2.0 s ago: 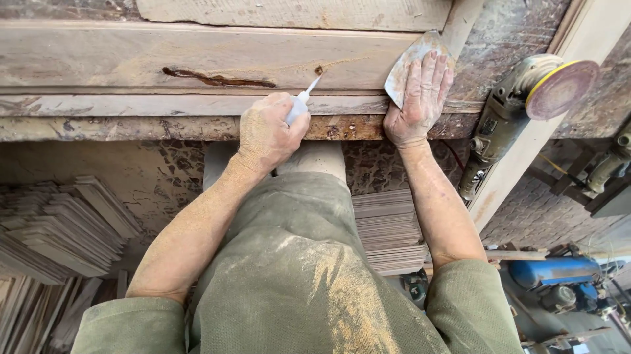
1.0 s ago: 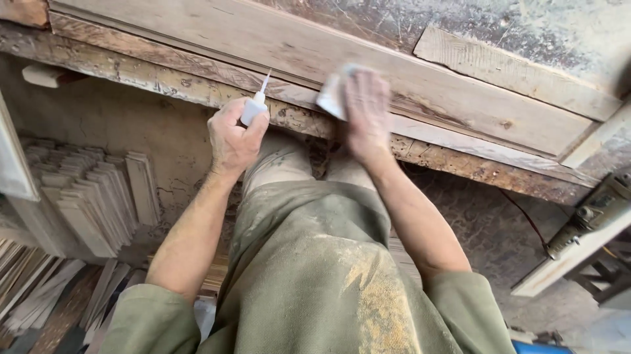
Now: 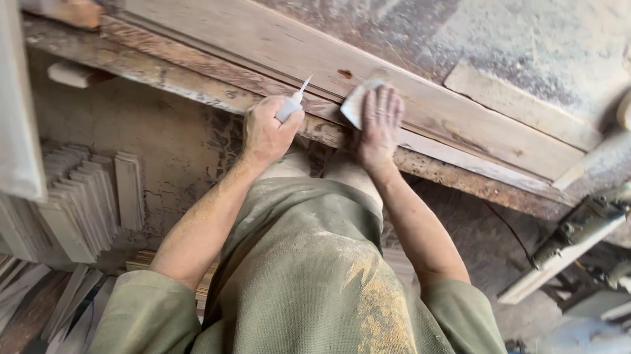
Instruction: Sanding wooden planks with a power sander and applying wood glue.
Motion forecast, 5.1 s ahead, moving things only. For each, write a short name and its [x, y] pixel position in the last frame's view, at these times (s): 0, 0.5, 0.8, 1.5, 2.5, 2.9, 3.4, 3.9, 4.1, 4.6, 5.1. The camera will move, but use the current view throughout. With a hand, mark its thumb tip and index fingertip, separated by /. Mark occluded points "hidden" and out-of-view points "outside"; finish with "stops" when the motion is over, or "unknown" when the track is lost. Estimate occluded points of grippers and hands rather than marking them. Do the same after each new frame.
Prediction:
small white glue bottle: [290, 106] [263, 115] [214, 78] [138, 31] [128, 23] [181, 42] [293, 118] [312, 134] [308, 136] [297, 130] [284, 132]
pale blue sandpaper sheet: [362, 102] [418, 123] [439, 133] [427, 100] [420, 101] [429, 108] [535, 93] [535, 93] [535, 93] [535, 93] [534, 70]
left hand: [298, 110]/[288, 108] [269, 116]/[265, 114] [223, 77]/[221, 79] [144, 32]/[142, 38] [136, 25]/[138, 33] [185, 47]/[182, 57] [300, 121]/[293, 121] [320, 136]/[308, 134] [320, 137]/[309, 130] [305, 136]/[298, 129] [294, 136]/[285, 128]
right hand: [375, 121]/[371, 88] [410, 142]/[423, 109] [422, 151]/[445, 124] [411, 111]/[440, 88] [402, 118]/[430, 93] [409, 129]/[436, 104] [612, 142]/[621, 132] outside outside [475, 116]/[494, 102] [497, 80]/[540, 49]

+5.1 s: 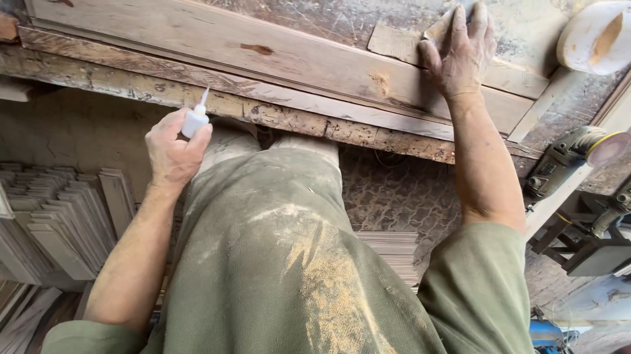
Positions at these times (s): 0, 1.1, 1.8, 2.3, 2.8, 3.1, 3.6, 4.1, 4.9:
small white glue bottle: [195, 121] [167, 114] outside outside outside outside outside [8, 23] [62, 51]
pale blue sandpaper sheet: [450, 29] [397, 101] [309, 86] [327, 76] outside [85, 28] [101, 36] [140, 35] [303, 77]
left hand: [206, 125]/[197, 117] [177, 121]/[163, 102] outside outside outside outside outside [14, 19]/[22, 30] [66, 60]/[71, 62]
right hand: [427, 46]/[462, 7] [396, 107]/[414, 92] [311, 97]/[319, 74] [329, 91]/[341, 70] [65, 33]/outside [150, 47]/[119, 19] [163, 54]/[138, 31] [189, 66]/[177, 37] [314, 97]/[312, 69]

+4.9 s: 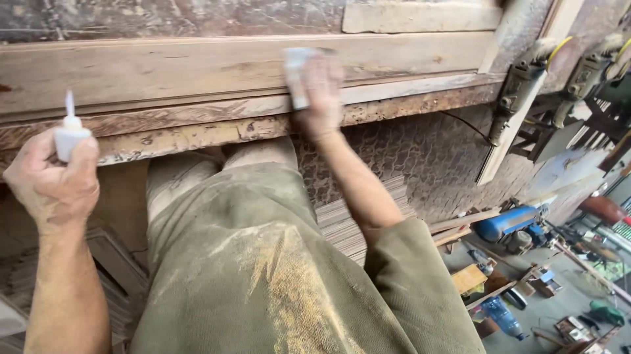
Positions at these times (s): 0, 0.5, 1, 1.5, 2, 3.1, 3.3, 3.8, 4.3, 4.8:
small white glue bottle: [71, 140] [229, 127] [316, 128] [411, 113] [414, 107] [397, 108] [395, 110] [373, 106] [369, 108] [368, 103]
pale blue sandpaper sheet: [307, 75] [294, 88] [352, 93] [488, 63] [488, 65] [487, 60] [487, 60] [490, 59] [491, 56] [493, 53]
left hand: [79, 147]/[83, 147] [240, 128]/[229, 124] [323, 131]/[315, 121] [415, 115]/[404, 115] [419, 112]/[408, 110] [405, 112]/[393, 112] [403, 112]/[391, 112] [382, 107]/[371, 111] [377, 108]/[364, 116] [376, 104]/[365, 110]
right hand: [311, 88]/[305, 63] [309, 104]/[314, 75] [360, 101]/[377, 76] [471, 72]/[487, 56] [474, 77]/[491, 59] [472, 73]/[491, 55] [473, 73]/[492, 55] [474, 72]/[493, 54] [477, 70]/[495, 52] [478, 67]/[498, 48]

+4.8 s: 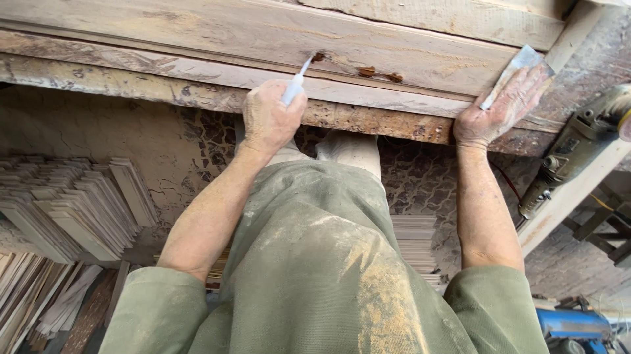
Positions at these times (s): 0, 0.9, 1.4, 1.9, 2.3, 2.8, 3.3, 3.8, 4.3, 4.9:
small white glue bottle: [293, 89] [103, 95] [95, 76] [81, 72] [86, 77] [71, 75] [37, 88] [124, 70] [158, 67] [477, 136]
pale blue sandpaper sheet: [518, 73] [151, 30] [409, 78] [323, 36] [330, 70] [444, 71] [160, 58] [397, 197] [361, 182] outside
left hand: [300, 93]/[291, 99] [137, 100]/[133, 99] [133, 82]/[135, 78] [99, 71]/[96, 62] [110, 72]/[108, 62] [104, 69]/[102, 57] [95, 94]/[85, 78] [143, 74]/[142, 72] [188, 73]/[189, 50] [435, 132]/[447, 100]
right hand: [491, 88]/[528, 67] [206, 67]/[173, 30] [382, 84]/[395, 64] [314, 45]/[328, 19] [323, 77]/[340, 59] [419, 76]/[432, 58] [193, 92]/[169, 55] [378, 173]/[383, 166] [364, 190]/[367, 189] [576, 144]/[573, 138]

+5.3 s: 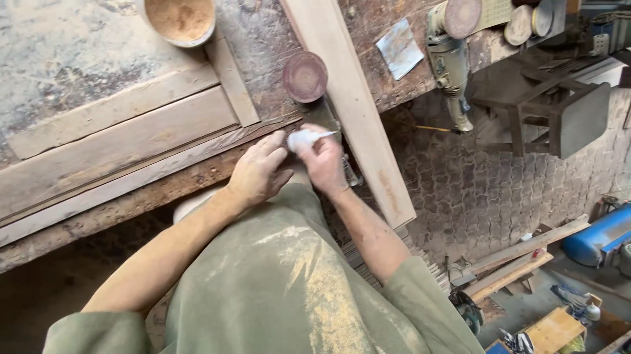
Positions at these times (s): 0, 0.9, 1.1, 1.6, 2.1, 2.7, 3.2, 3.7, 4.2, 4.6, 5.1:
small white glue bottle: [302, 141] [362, 61] stops
power sander with yellow-rimmed disc: [451, 62] [447, 94] [447, 100] [385, 254] [121, 324] [105, 254] [170, 171] [66, 227] [127, 195] [68, 240] [82, 233]
left hand: [287, 174]/[280, 157] [189, 233]/[174, 231] [202, 227]/[190, 226] [219, 246]/[210, 238] [194, 332]/[186, 296] [171, 298]/[155, 276] [190, 220]/[192, 223] [119, 276]/[146, 263] [163, 249]/[168, 247] [112, 290]/[142, 274] [125, 286]/[150, 274]
right hand: [299, 141]/[303, 125] [425, 88]/[418, 78] [438, 119]/[448, 112] [376, 260]/[386, 247] outside/[98, 334] [102, 282]/[103, 259] [176, 181]/[171, 177] [75, 258]/[82, 231] [128, 220]/[135, 209] [80, 266]/[89, 238] [89, 266]/[94, 232]

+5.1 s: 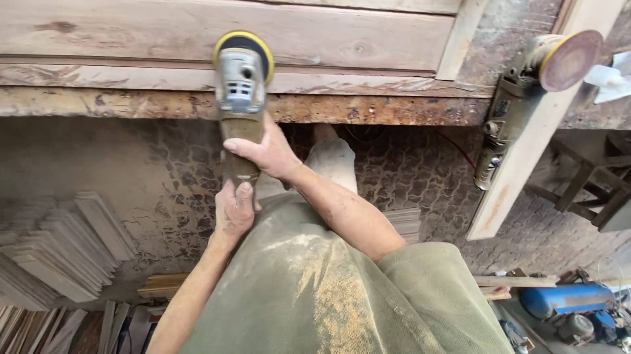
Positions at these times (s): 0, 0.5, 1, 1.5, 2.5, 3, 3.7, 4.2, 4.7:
power sander with yellow-rimmed disc: [242, 106] [374, 110] [259, 102] [320, 105] [45, 63] outside [104, 102] [376, 148] [514, 308]
left hand: [246, 182]/[251, 177] [340, 169]/[322, 168] [251, 175]/[251, 170] [294, 165]/[283, 162] [72, 147]/[90, 160] outside [110, 182]/[126, 186] [327, 216]/[317, 175] [392, 323]/[405, 292]
right hand: [230, 145]/[238, 109] [362, 129]/[349, 118] [239, 134]/[244, 116] [300, 129]/[293, 115] [10, 96]/[23, 78] outside [70, 145]/[88, 105] [350, 178]/[348, 155] [479, 350]/[473, 290]

